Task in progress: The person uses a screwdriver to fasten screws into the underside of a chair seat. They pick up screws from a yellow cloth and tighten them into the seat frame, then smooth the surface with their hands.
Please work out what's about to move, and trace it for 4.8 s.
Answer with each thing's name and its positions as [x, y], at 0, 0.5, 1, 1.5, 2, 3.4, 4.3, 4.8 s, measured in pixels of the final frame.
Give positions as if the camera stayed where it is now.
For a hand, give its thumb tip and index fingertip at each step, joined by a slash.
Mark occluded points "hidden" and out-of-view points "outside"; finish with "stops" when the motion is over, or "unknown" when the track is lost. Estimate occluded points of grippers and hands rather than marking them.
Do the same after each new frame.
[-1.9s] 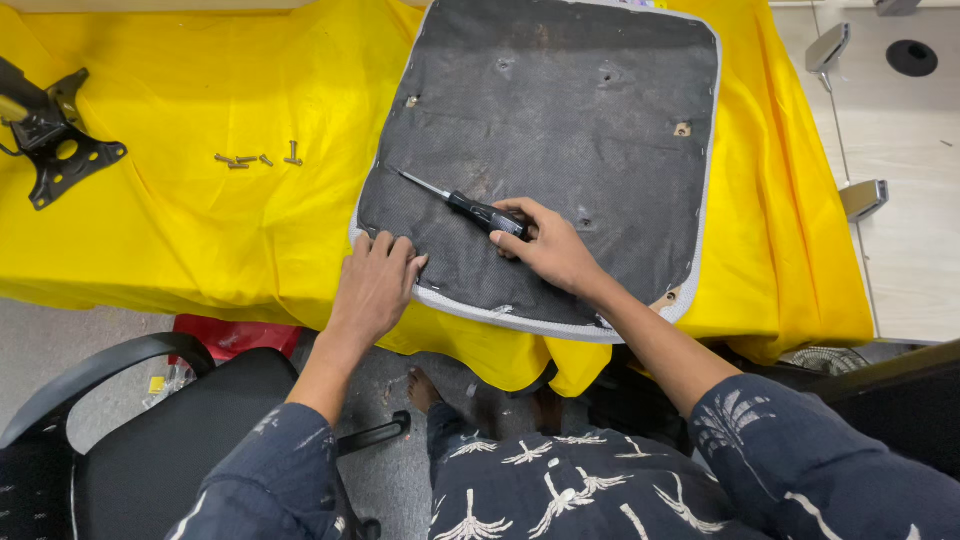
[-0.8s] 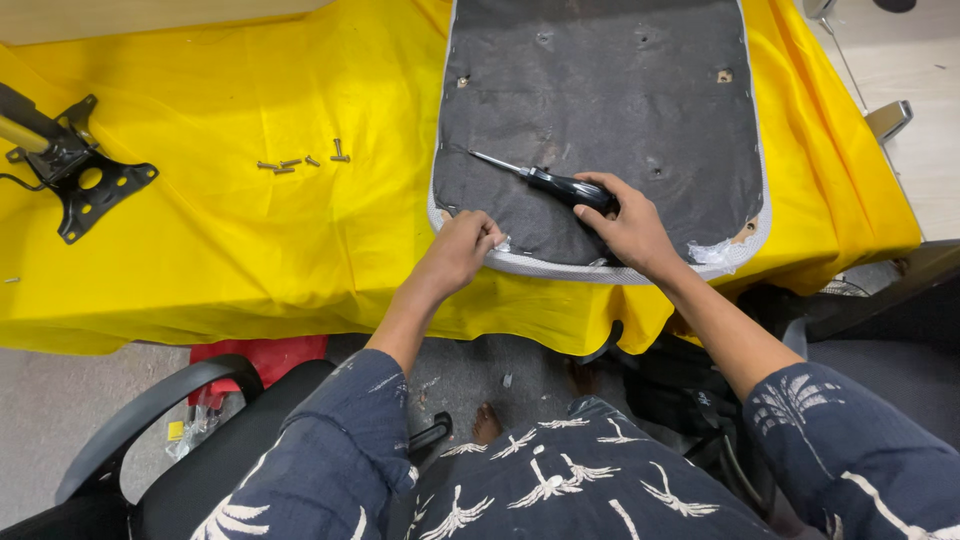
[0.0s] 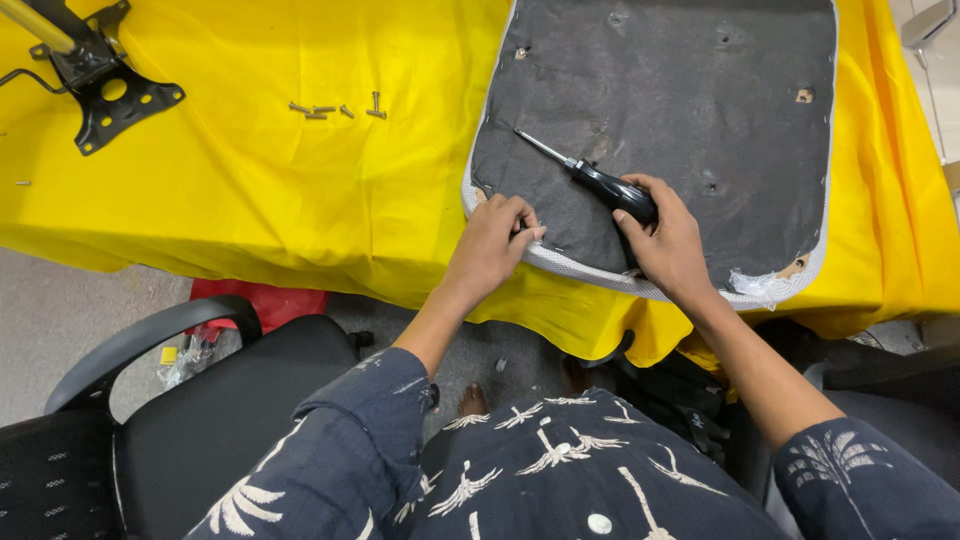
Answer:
black and yellow screwdriver: [591, 177] [583, 170] [581, 169] [580, 176] [594, 167] [503, 151] [497, 150] [493, 137]
left hand: [541, 232]/[528, 227] [546, 223]/[536, 220] [533, 221]/[536, 211] [494, 155]/[489, 155] [476, 194]/[438, 165] [505, 216]/[483, 199] [502, 214]/[487, 206] [500, 202]/[482, 196]
right hand: [619, 216]/[629, 179] [603, 207]/[617, 173] [602, 204]/[615, 172] [604, 210]/[616, 180] [611, 198]/[622, 161] [508, 150]/[504, 91] [483, 140]/[497, 98] [493, 130]/[478, 85]

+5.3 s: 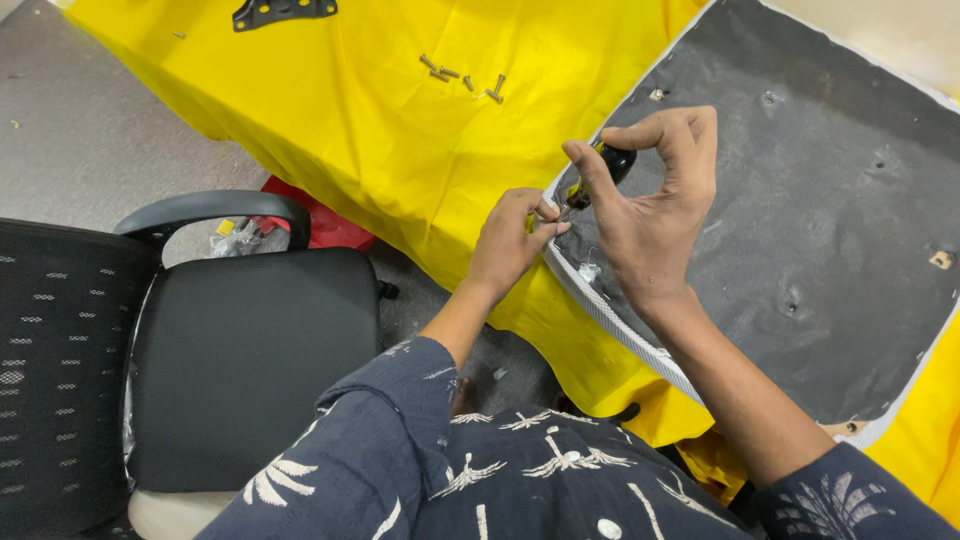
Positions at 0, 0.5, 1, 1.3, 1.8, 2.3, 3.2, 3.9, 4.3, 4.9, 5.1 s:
black and yellow screwdriver: [588, 185] [576, 180] [548, 171] [551, 168] [556, 175] [572, 175] [549, 176] [557, 177] [547, 180] [544, 182] [553, 185]
left hand: [564, 229]/[550, 217] [554, 233]/[535, 215] [555, 220]/[529, 211] [557, 221]/[532, 216] [558, 227]/[537, 217] stops
right hand: [573, 143]/[615, 147] [575, 139]/[597, 130] [549, 137]/[536, 123] [529, 137]/[538, 119] [543, 130]/[576, 120] [581, 117]/[611, 108] [549, 136]/[563, 114] [559, 134]/[580, 99] [586, 142]/[550, 118] [544, 142]/[554, 120] [540, 137]/[568, 124]

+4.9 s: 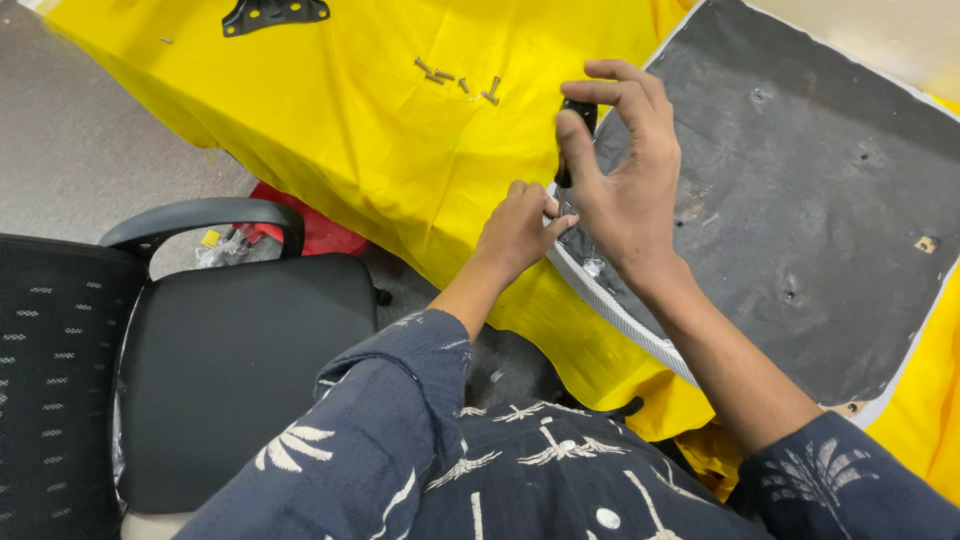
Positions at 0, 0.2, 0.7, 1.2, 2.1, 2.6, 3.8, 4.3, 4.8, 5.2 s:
right hand: [566, 123]/[578, 100] [560, 120]/[588, 107] [587, 108]/[602, 77] [587, 106]/[605, 84] [599, 115]/[598, 88] [582, 127]/[588, 98] [570, 112]/[594, 101] [581, 127]/[603, 106] [591, 118]/[611, 101] [574, 128]/[610, 116]

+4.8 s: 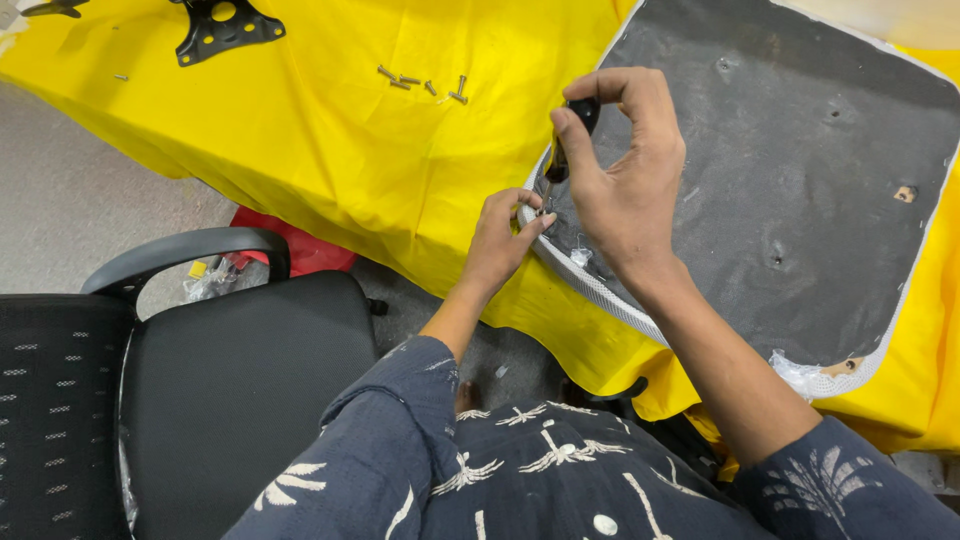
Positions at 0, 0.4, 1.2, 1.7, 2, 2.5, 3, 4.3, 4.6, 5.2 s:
black and yellow screwdriver: [559, 160] [557, 171] [551, 162] [552, 164] [547, 168] [540, 168] [535, 167] [557, 172] [552, 161] [560, 187]
left hand: [550, 221]/[536, 204] [550, 224]/[535, 207] [547, 223]/[533, 209] [540, 228]/[526, 216] [542, 231]/[532, 216] [552, 235]/[543, 228] [559, 235]/[543, 220] [561, 237]/[539, 218] [557, 223]/[536, 199] [558, 239]/[546, 215]
right hand: [561, 111]/[578, 91] [545, 123]/[579, 107] [552, 121]/[565, 95] [554, 130]/[555, 92] [540, 128]/[554, 81] [532, 114]/[547, 86] [538, 129]/[541, 100] [545, 136]/[557, 114] [544, 112]/[570, 92] [573, 150]/[617, 112]

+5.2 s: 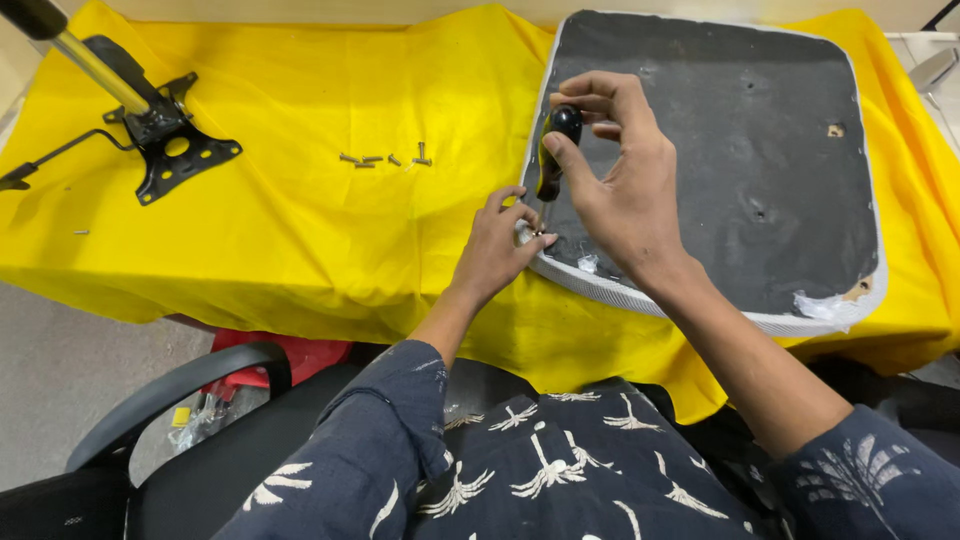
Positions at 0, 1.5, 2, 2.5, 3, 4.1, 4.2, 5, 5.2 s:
black and yellow screwdriver: [550, 175] [563, 147] [556, 143] [542, 147] [548, 151] [545, 137] [544, 134] [549, 135] [541, 137]
left hand: [551, 243]/[532, 227] [544, 244]/[531, 242] [552, 239]/[527, 237] [548, 237]/[527, 230] [547, 235]/[525, 231] [534, 228]/[518, 225] [534, 232]/[518, 228] [544, 230]/[518, 225] [542, 226]/[514, 223]
right hand: [551, 141]/[576, 99] [557, 133]/[548, 107] [549, 127]/[546, 83] [539, 137]/[534, 96] [536, 142]/[541, 103] [555, 119]/[542, 76] [547, 129]/[546, 79] [549, 83]/[562, 85] [531, 80]/[551, 99]

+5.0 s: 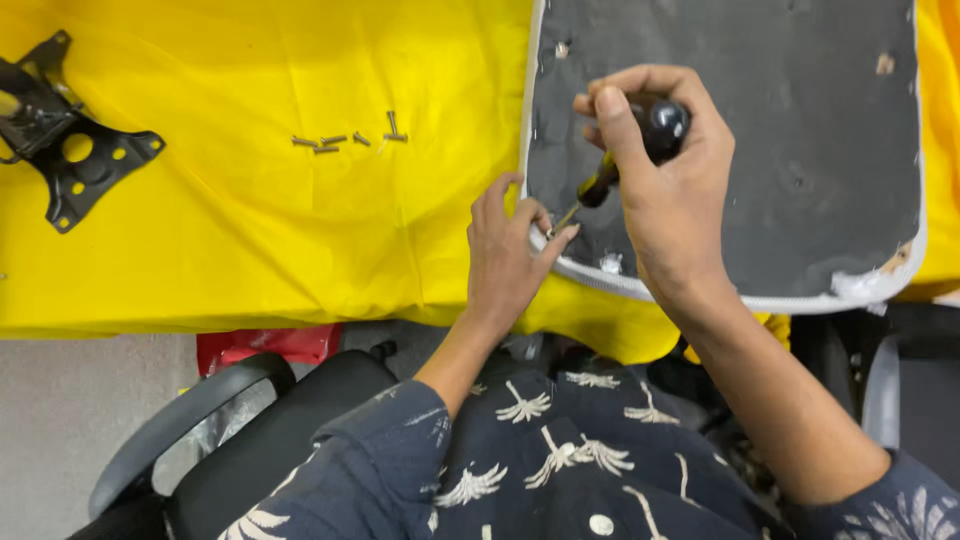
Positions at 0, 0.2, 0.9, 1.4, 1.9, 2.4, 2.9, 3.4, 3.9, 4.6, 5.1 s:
black and yellow screwdriver: [603, 179] [589, 175] [583, 172] [574, 179] [578, 179] [565, 183] [564, 188] [568, 186] [575, 198] [584, 219] [597, 219]
left hand: [572, 236]/[540, 232] [570, 234]/[536, 232] [577, 243]/[535, 230] [583, 243]/[542, 229] [555, 252]/[557, 231] [559, 253]/[548, 235] [560, 257]/[554, 236] [564, 248]/[548, 231] [574, 250]/[542, 232] [582, 244]/[549, 239] [575, 248]/[545, 238]
right hand: [606, 102]/[620, 94] [574, 89]/[599, 108] [584, 132]/[603, 97] [575, 126]/[616, 91] [584, 139]/[622, 103] [588, 139]/[594, 111] [599, 157]/[605, 131] [592, 156]/[617, 123] [598, 172]/[607, 136] [575, 187]/[609, 142] [596, 169]/[621, 131]

